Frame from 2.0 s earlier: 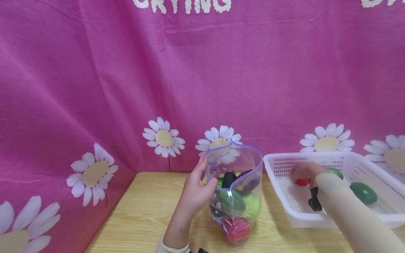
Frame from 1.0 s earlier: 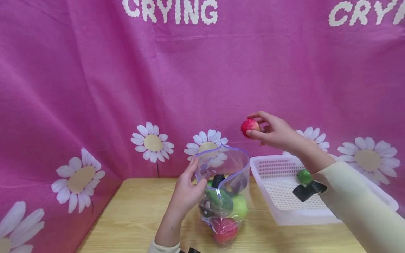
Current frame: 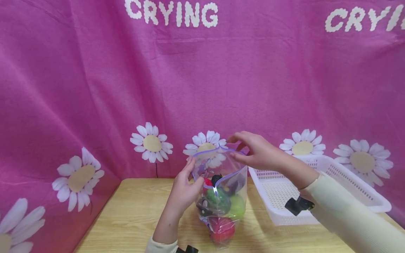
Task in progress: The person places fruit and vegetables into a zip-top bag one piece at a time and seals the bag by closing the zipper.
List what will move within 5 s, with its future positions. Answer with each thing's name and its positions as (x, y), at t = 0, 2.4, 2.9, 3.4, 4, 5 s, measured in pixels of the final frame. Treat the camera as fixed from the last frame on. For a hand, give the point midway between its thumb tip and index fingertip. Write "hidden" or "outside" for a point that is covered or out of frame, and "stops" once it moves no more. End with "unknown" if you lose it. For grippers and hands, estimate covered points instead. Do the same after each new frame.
round green lime: hidden (303, 185) (310, 188) (302, 161) (246, 135) (229, 167)
right hand: (232, 149) (294, 179) (297, 183) (292, 157) (241, 138) (227, 156)

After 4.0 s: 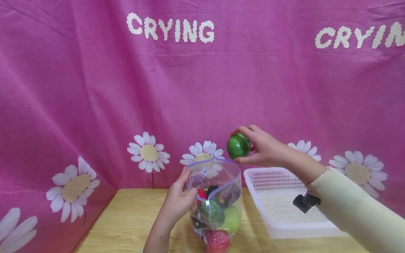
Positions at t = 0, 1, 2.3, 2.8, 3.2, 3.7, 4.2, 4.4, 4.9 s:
clear zip-top bag with purple zipper: (215, 204) (216, 203) (215, 203) (216, 201) (215, 202) (222, 201) stops
round green lime: (239, 146) (222, 179) (219, 186) stops
dark green avocado: hidden hidden (325, 199) (311, 191) (299, 184) (283, 175) (254, 167) (251, 166) (243, 169)
left hand: (197, 176) (198, 176) (196, 177) (197, 177) (197, 177) (206, 177) (209, 177) stops
right hand: (236, 149) (223, 167) (311, 193) unknown

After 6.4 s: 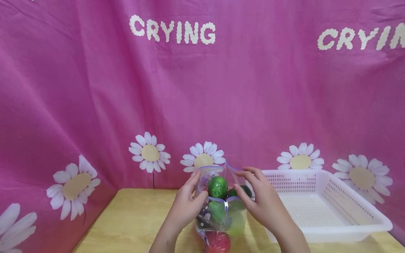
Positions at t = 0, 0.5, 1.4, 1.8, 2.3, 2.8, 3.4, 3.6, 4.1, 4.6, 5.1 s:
clear zip-top bag with purple zipper: (221, 209) (221, 210) (213, 213) (212, 211) (216, 211) (215, 209) (217, 211) (221, 213) stops
small red fruit: hidden hidden (203, 238) (206, 234) (215, 222) (215, 225) (212, 235) hidden hidden hidden hidden
round green lime: (218, 188) (218, 188) (198, 209) (198, 207) (198, 194) (197, 198) (197, 198) hidden hidden hidden hidden
dark green avocado: (240, 194) (240, 194) (212, 194) (217, 197) (223, 194) (222, 198) (216, 203) (222, 205) hidden hidden hidden
left hand: (207, 178) (204, 177) (185, 172) (191, 175) (181, 171) (182, 178) (205, 175) (233, 190) (232, 200) (228, 200) (229, 197)
right hand: (236, 178) (218, 200) (234, 204) (245, 196) (256, 178) (253, 186) (243, 190) (236, 197) (233, 200) (238, 194) (237, 189)

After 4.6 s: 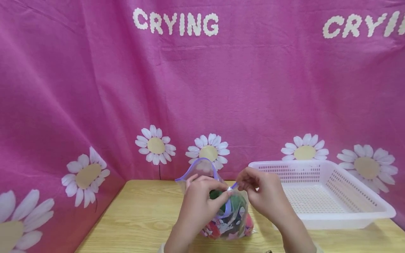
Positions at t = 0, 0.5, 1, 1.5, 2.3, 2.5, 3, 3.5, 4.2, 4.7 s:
clear zip-top bag with purple zipper: (223, 202) (225, 203) (222, 206) (237, 207) (236, 209) (235, 215) (218, 220) (208, 211) (217, 214) (216, 208)
small red fruit: hidden hidden (212, 226) (238, 216) (221, 218) hidden hidden hidden hidden hidden
round green lime: hidden hidden hidden (210, 191) hidden hidden hidden (231, 194) (241, 199) (234, 185)
dark green avocado: hidden hidden (220, 197) (237, 192) (228, 195) (225, 194) (216, 192) (207, 190) (212, 194) (209, 186)
left hand: (233, 188) (233, 185) (220, 179) (195, 177) (216, 179) (239, 190) (218, 189) (198, 170) (184, 179) (192, 179)
right hand: (242, 182) (241, 177) (247, 171) (276, 159) (255, 166) (244, 177) (235, 184) (243, 183) (257, 188) (245, 177)

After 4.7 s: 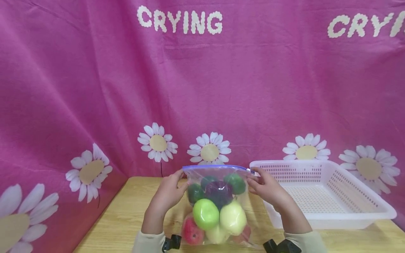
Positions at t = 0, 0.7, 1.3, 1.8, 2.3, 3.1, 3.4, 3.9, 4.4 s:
clear zip-top bag with purple zipper: (217, 206) (217, 205) (217, 204) (225, 202) (228, 197) (216, 205) (218, 203) stops
left hand: (193, 177) (210, 197) (214, 201) (219, 197) (215, 194) (213, 210) (213, 204) (215, 192) (212, 195)
right hand: (247, 176) (226, 200) (230, 201) (246, 189) (245, 189) (227, 201) (225, 197) (226, 179) (215, 177)

